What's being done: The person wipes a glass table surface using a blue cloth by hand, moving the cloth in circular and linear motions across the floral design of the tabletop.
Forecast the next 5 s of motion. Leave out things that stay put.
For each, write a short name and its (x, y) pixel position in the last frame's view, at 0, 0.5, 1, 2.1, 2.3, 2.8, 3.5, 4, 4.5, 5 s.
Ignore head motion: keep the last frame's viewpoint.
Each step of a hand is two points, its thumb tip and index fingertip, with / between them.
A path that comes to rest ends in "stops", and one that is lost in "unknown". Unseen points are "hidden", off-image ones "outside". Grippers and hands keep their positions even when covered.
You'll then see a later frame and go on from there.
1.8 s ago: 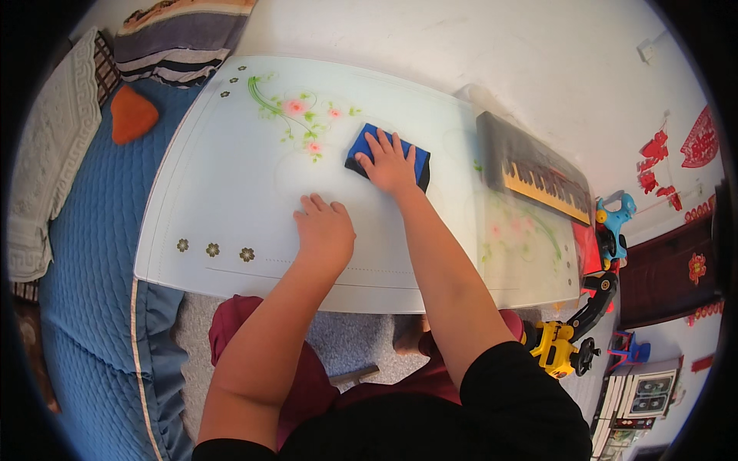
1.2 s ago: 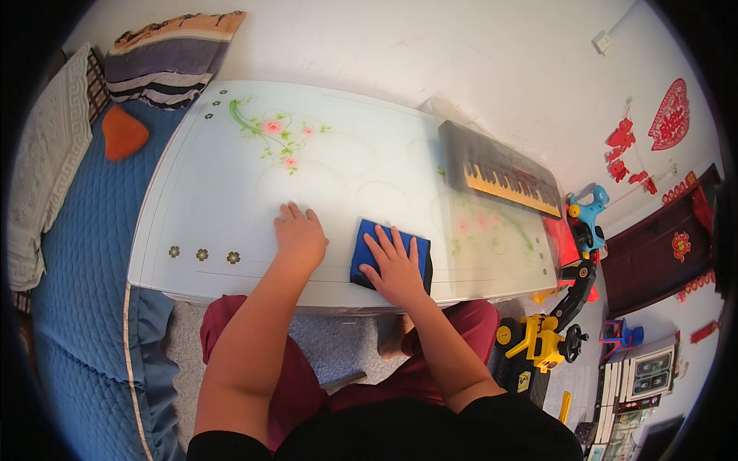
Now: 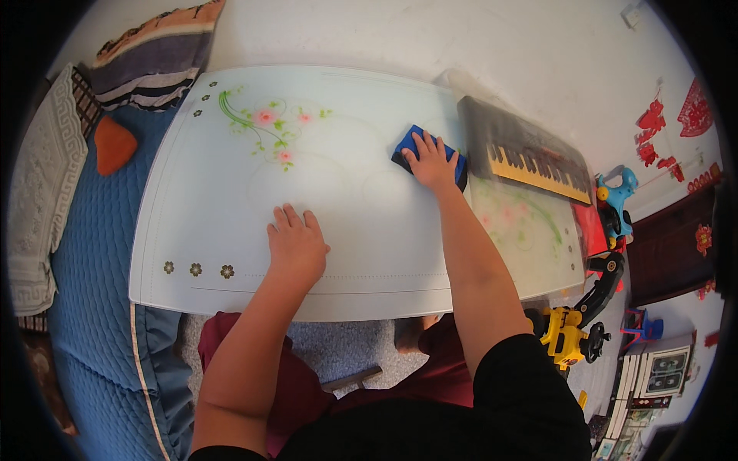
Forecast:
blue cloth with black trim: (430, 158) (429, 212) (417, 253) (379, 153) (379, 174) (375, 264) (332, 176) (320, 153) (345, 251) (336, 255)
left hand: (323, 247)/(302, 213) (329, 241)/(306, 207) (329, 238)/(307, 206) (327, 236)/(309, 219) (317, 225)/(307, 216) (318, 228)/(309, 214) (303, 213)/(298, 182) (298, 211)/(289, 177) (297, 202)/(294, 189) (295, 196)/(291, 183)
right hand: (404, 150)/(418, 134) (400, 213)/(414, 185) (383, 260)/(395, 226) (347, 149)/(361, 128) (347, 176)/(359, 149) (343, 278)/(346, 240) (302, 185)/(304, 154) (291, 163)/(299, 134) (317, 268)/(312, 229) (304, 275)/(298, 236)

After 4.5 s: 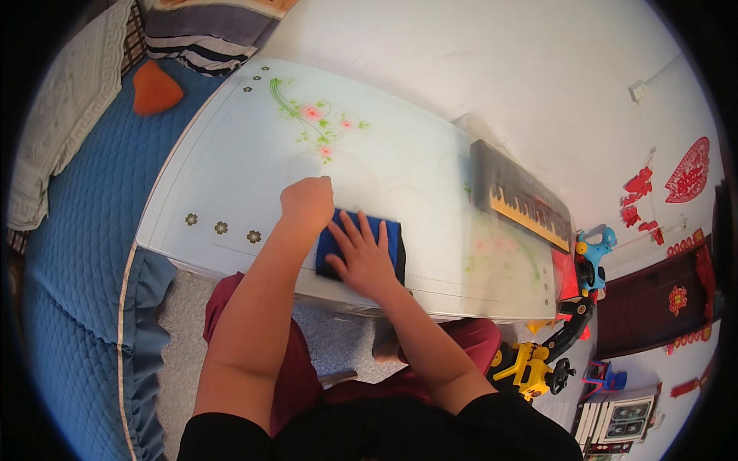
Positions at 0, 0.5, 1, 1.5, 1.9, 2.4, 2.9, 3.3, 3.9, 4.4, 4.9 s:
blue cloth with black trim: (361, 247) (353, 248) (313, 162) (321, 179) (337, 248) (319, 238) (252, 159) (265, 187) (220, 236) (185, 193) (366, 249)
left hand: (326, 194)/(325, 182) (329, 187)/(326, 176) (345, 180)/(338, 158) (344, 176)/(344, 163) (342, 189)/(346, 181) (351, 236)/(334, 203) (279, 147)/(259, 126) (293, 178)/(272, 152) (251, 223)/(229, 193) (213, 170)/(187, 155) (392, 245)/(374, 212)
right hand: (331, 257)/(335, 221) (318, 260)/(322, 224) (286, 171)/(294, 141) (292, 186)/(299, 153) (343, 246)/(340, 227) (409, 247)/(423, 230) unknown

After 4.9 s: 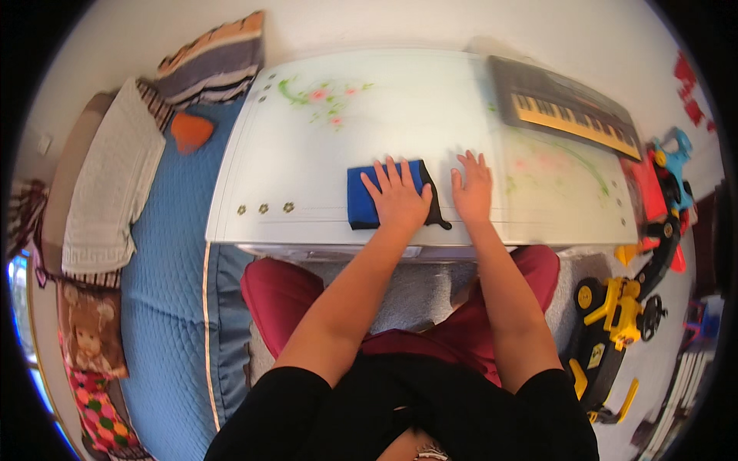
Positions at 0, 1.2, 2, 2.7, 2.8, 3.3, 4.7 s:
blue cloth with black trim: (392, 195) (458, 125) (445, 207) (437, 130) (437, 129) (433, 193) (428, 150)
left hand: (425, 186)/(398, 160) (344, 197)/(329, 176) (350, 190)/(351, 170) stops
right hand: (457, 174)/(463, 158) (427, 124)/(436, 107) (410, 220)/(416, 192) (411, 120)/(415, 111) (410, 121)/(415, 112) (404, 191)/(407, 176) (400, 142)/(407, 132)

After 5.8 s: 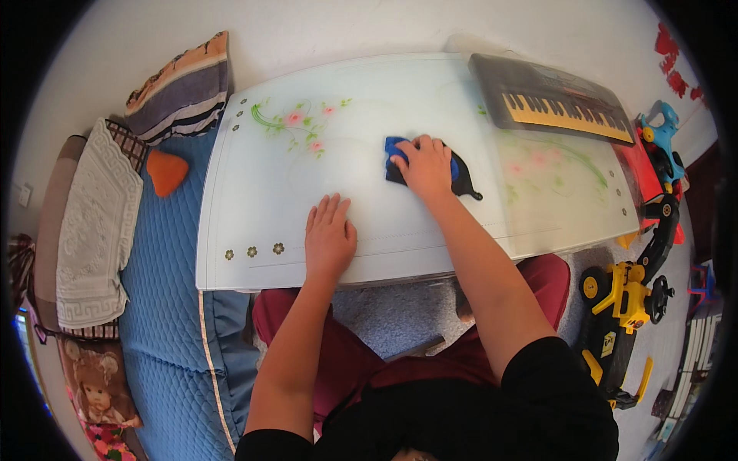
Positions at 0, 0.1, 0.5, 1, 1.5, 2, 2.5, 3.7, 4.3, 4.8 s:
blue cloth with black trim: (427, 165) (422, 151) (412, 139) (400, 206) (411, 202) (408, 155) (401, 134) (430, 173) (421, 138) (433, 213)
left hand: (344, 222)/(344, 201) (345, 222)/(345, 201) (345, 224)/(345, 202) (299, 177)/(304, 166) (322, 182)/(324, 163) (340, 216)/(331, 198) (342, 219)/(334, 199) (343, 214)/(335, 195) (343, 219)/(334, 198) (345, 210)/(335, 191)
right hand: (395, 159)/(399, 148) (391, 144)/(397, 134) (381, 133)/(388, 125) (349, 296)/(344, 285) (359, 219)/(356, 196) (371, 161)/(376, 143) (368, 135)/(374, 123) (400, 157)/(407, 154) (396, 119)/(403, 120) (403, 198)/(409, 198)

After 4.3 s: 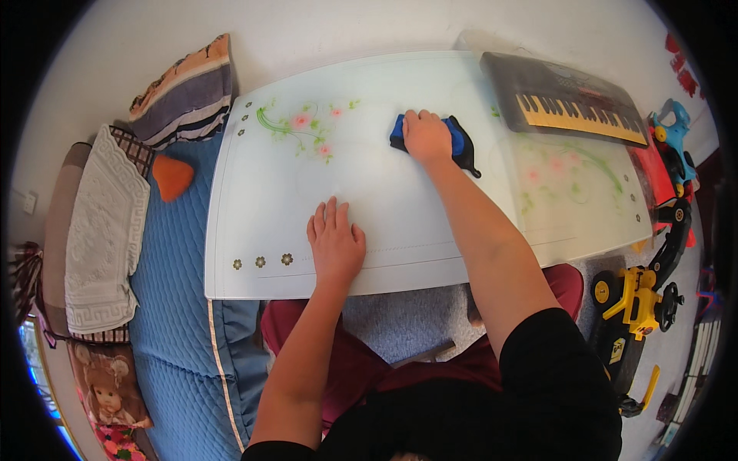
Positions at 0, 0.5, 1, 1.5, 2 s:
blue cloth with black trim: (431, 141) (444, 221) (455, 224) (457, 146) (454, 168)
right hand: (405, 122)/(412, 122) (413, 205)/(420, 205) (429, 203)/(435, 205) (435, 123)/(442, 126) (429, 150)/(436, 151)

